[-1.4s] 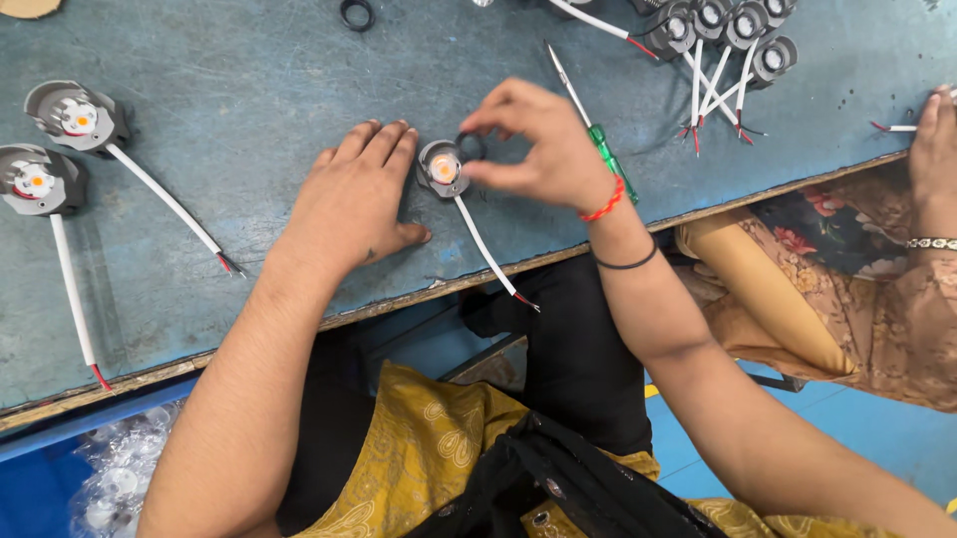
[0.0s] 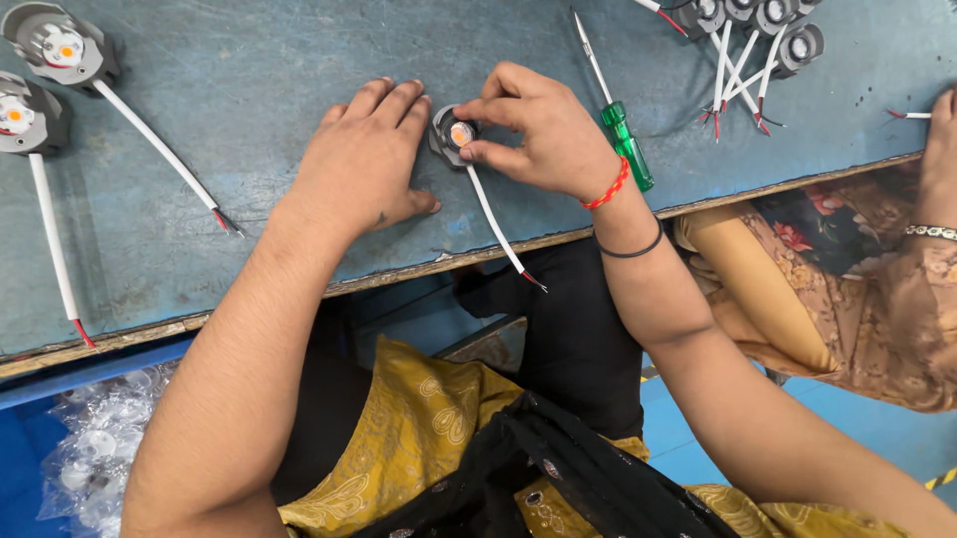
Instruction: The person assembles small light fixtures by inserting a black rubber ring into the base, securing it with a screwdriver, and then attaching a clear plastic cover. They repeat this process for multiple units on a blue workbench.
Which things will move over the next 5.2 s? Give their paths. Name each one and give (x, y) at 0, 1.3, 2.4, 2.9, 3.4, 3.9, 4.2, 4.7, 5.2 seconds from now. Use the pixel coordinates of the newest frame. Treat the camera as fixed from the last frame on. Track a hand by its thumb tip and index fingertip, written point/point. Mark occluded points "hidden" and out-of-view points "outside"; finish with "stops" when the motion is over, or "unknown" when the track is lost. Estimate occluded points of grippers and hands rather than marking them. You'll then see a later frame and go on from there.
left hand: (425, 209)/(420, 97) (446, 176)/(450, 96) (450, 168)/(443, 105) (456, 168)/(460, 96) (465, 171)/(463, 98) (475, 156)/(450, 87) (474, 162)/(449, 88) (474, 170)/(453, 95) (478, 170)/(457, 96)
right hand: (470, 157)/(461, 117) (467, 152)/(477, 118) (470, 139)/(470, 117) (472, 414)/(447, 403) (477, 146)/(480, 119) (471, 148)/(476, 126) (483, 136)/(486, 123) (494, 130)/(485, 126) (492, 144)/(476, 113)

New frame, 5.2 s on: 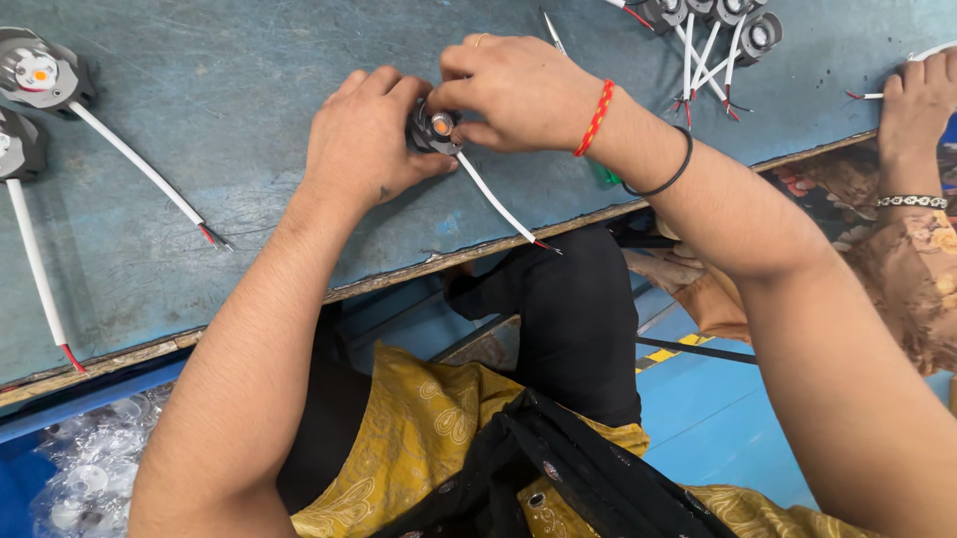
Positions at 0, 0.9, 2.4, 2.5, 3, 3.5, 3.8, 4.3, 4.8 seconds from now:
grey light fixture with white cable: (437, 127) (429, 126) (424, 126) (428, 126) (427, 125) (424, 124) (430, 127) (427, 127) (415, 119)
black rubber ring: (441, 124) (432, 123) (428, 123) (432, 124) (430, 123) (427, 122) (435, 124) (430, 127) (421, 116)
left hand: (449, 167)/(421, 98) (444, 167)/(416, 97) (432, 166)/(414, 93) (435, 164)/(413, 97) (435, 162)/(412, 96) (431, 164)/(418, 93) (440, 164)/(418, 99) (433, 169)/(414, 99) (428, 156)/(407, 94)
right hand: (459, 138)/(440, 110) (444, 142)/(457, 101) (443, 135)/(459, 101) (437, 133)/(436, 96) (435, 137)/(449, 94) (430, 134)/(462, 104) (452, 138)/(431, 120) (449, 133)/(437, 114) (433, 125)/(436, 104)

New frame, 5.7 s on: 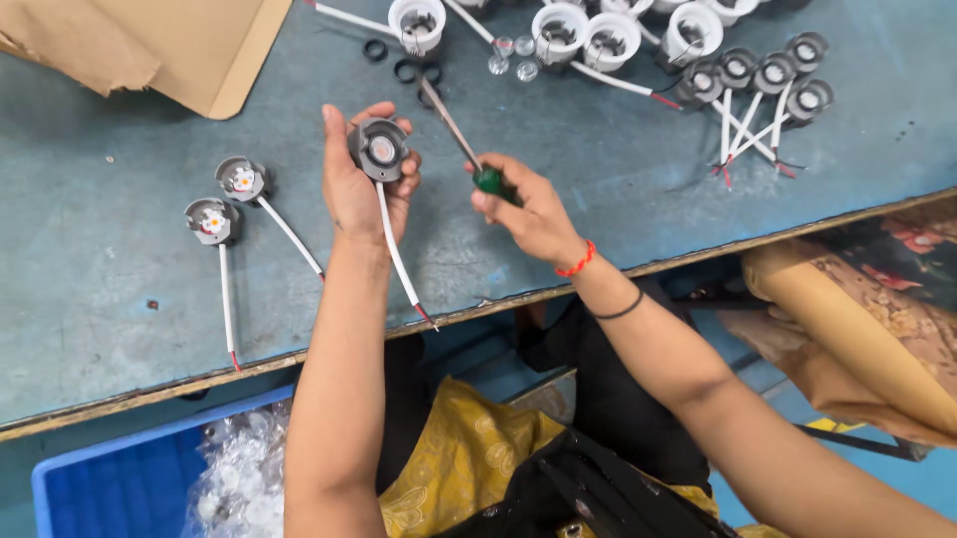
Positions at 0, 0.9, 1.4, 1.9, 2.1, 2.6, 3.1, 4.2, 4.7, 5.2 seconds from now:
grey light fixture with white cable: (380, 149) (350, 127) (360, 102) (365, 98) (366, 100) (350, 91) (361, 93) (383, 79) (363, 92) (360, 97)
black rubber ring: (383, 149) (354, 126) (363, 101) (368, 97) (369, 99) (358, 90) (369, 94) (395, 80) (371, 93) (366, 97)
green-handled screwdriver: (471, 157) (446, 185) (449, 180) (458, 173) (455, 171) (471, 154) (461, 167) (456, 160) (466, 161) (454, 167)
left hand: (319, 105)/(384, 105) (277, 104)/(339, 87) (288, 69)/(347, 61) (294, 66)/(356, 61) (297, 72)/(353, 65) (267, 66)/(340, 52) (275, 66)/(349, 53) (320, 59)/(378, 56) (277, 55)/(357, 49) (275, 60)/(353, 57)
right hand: (473, 196)/(466, 163) (459, 211)/(455, 182) (459, 204)/(454, 180) (464, 196)/(456, 173) (462, 197)/(455, 176) (481, 183)/(471, 166) (466, 192)/(459, 172) (464, 194)/(457, 169) (475, 184)/(458, 170) (459, 188)/(453, 170)

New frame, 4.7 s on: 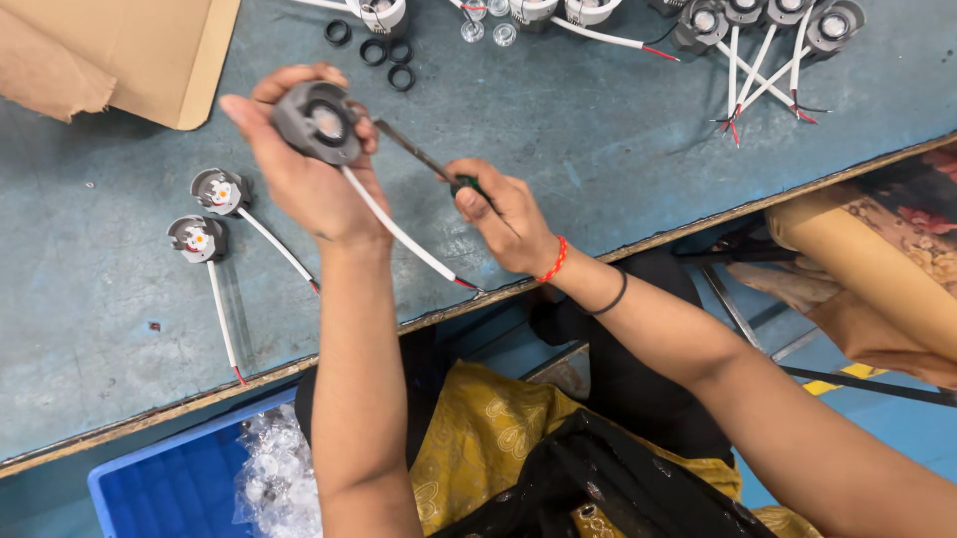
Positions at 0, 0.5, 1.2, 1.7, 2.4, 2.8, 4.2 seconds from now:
grey light fixture with white cable: (318, 123) (316, 128) (319, 127) (334, 121) (332, 129) (295, 121) (332, 120)
black rubber ring: (327, 121) (322, 127) (327, 125) (346, 122) (340, 128) (302, 121) (344, 120)
green-handled screwdriver: (440, 172) (429, 180) (435, 173) (435, 174) (430, 173) (423, 181) (417, 185)
left hand: (220, 107)/(303, 79) (220, 113)/(301, 88) (226, 108)/(306, 89) (250, 86)/(328, 87) (237, 92)/(321, 81) (198, 98)/(287, 86) (262, 85)/(329, 89)
right hand: (460, 190)/(444, 176) (445, 197)/(439, 177) (451, 191)/(446, 170) (451, 191)/(442, 173) (451, 185)/(433, 179) (440, 204)/(436, 179) (433, 210)/(422, 188)

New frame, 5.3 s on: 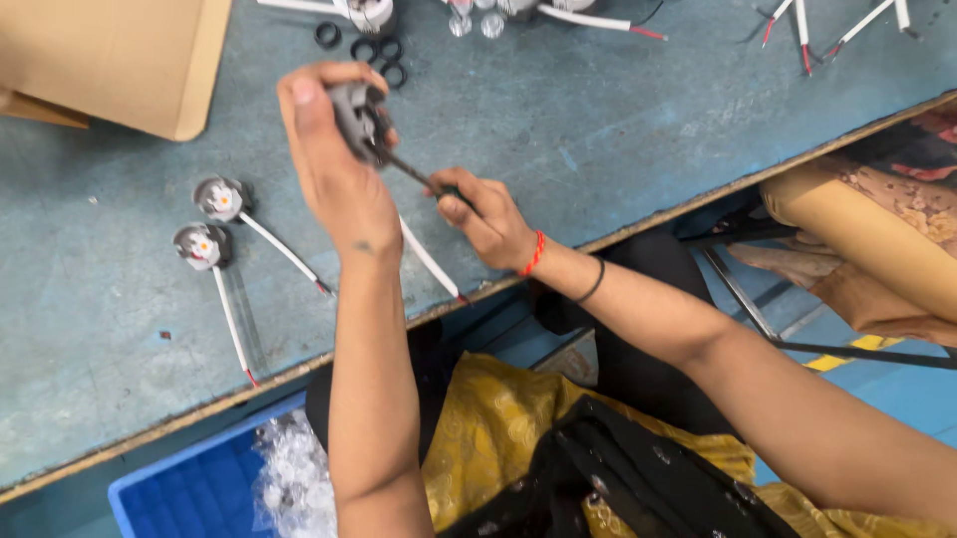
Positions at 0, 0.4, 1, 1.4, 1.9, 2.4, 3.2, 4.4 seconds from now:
grey light fixture with white cable: (359, 123) (284, 107) (335, 108) (334, 107) (340, 116) (334, 108) (327, 102) (342, 112)
black rubber ring: (369, 121) (289, 107) (344, 106) (343, 104) (346, 114) (340, 105) (337, 97) hidden
green-handled screwdriver: (425, 179) (481, 139) (456, 152) (448, 167) (457, 156) (446, 162) (430, 162) (420, 171)
left hand: (308, 109)/(357, 101) (191, 92)/(276, 87) (241, 83)/(335, 79) (250, 84)/(334, 77) (276, 98)/(326, 78) (261, 85)/(324, 79) (267, 84)/(312, 84) (295, 82)/(329, 82)
right hand: (444, 201)/(432, 191) (499, 166)/(472, 159) (474, 175)/(460, 163) (464, 184)/(458, 167) (475, 174)/(464, 168) (461, 177)/(457, 166) (450, 183)/(445, 172) (440, 185)/(436, 186)

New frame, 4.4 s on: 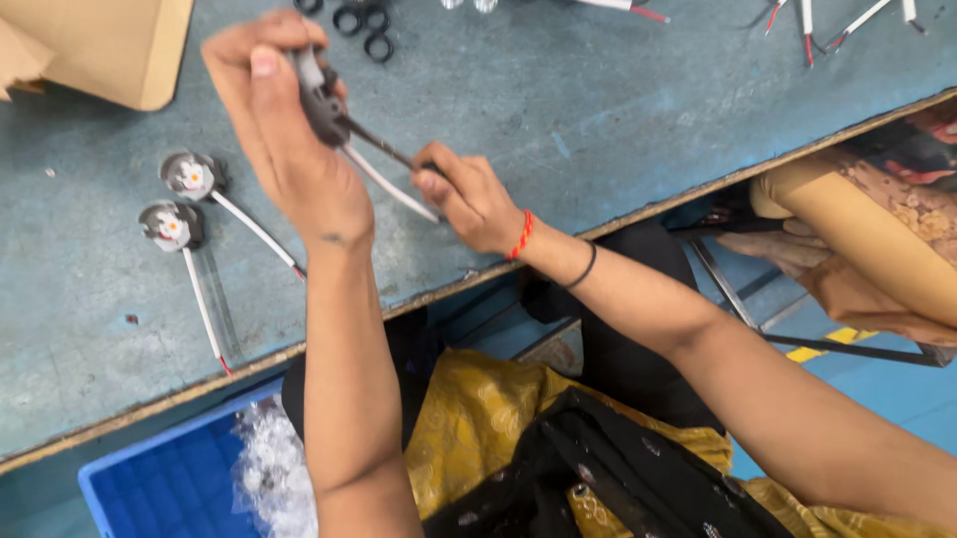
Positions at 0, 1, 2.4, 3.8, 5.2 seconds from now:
grey light fixture with white cable: (320, 94) (285, 111) (308, 98) (347, 137) (288, 152)
black rubber ring: hidden (294, 111) (318, 97) (352, 139) (292, 152)
green-handled screwdriver: (404, 160) (462, 138) (432, 154) (427, 189) (409, 197)
left hand: (269, 59)/(306, 61) (184, 50)/(277, 73) (197, 41)/(308, 57) (302, 101)/(350, 112) (245, 133)/(293, 136)
right hand: (425, 176)/(421, 176) (474, 154)/(462, 162) (449, 172)/(449, 164) (440, 208)/(438, 200) (428, 213)/(429, 209)

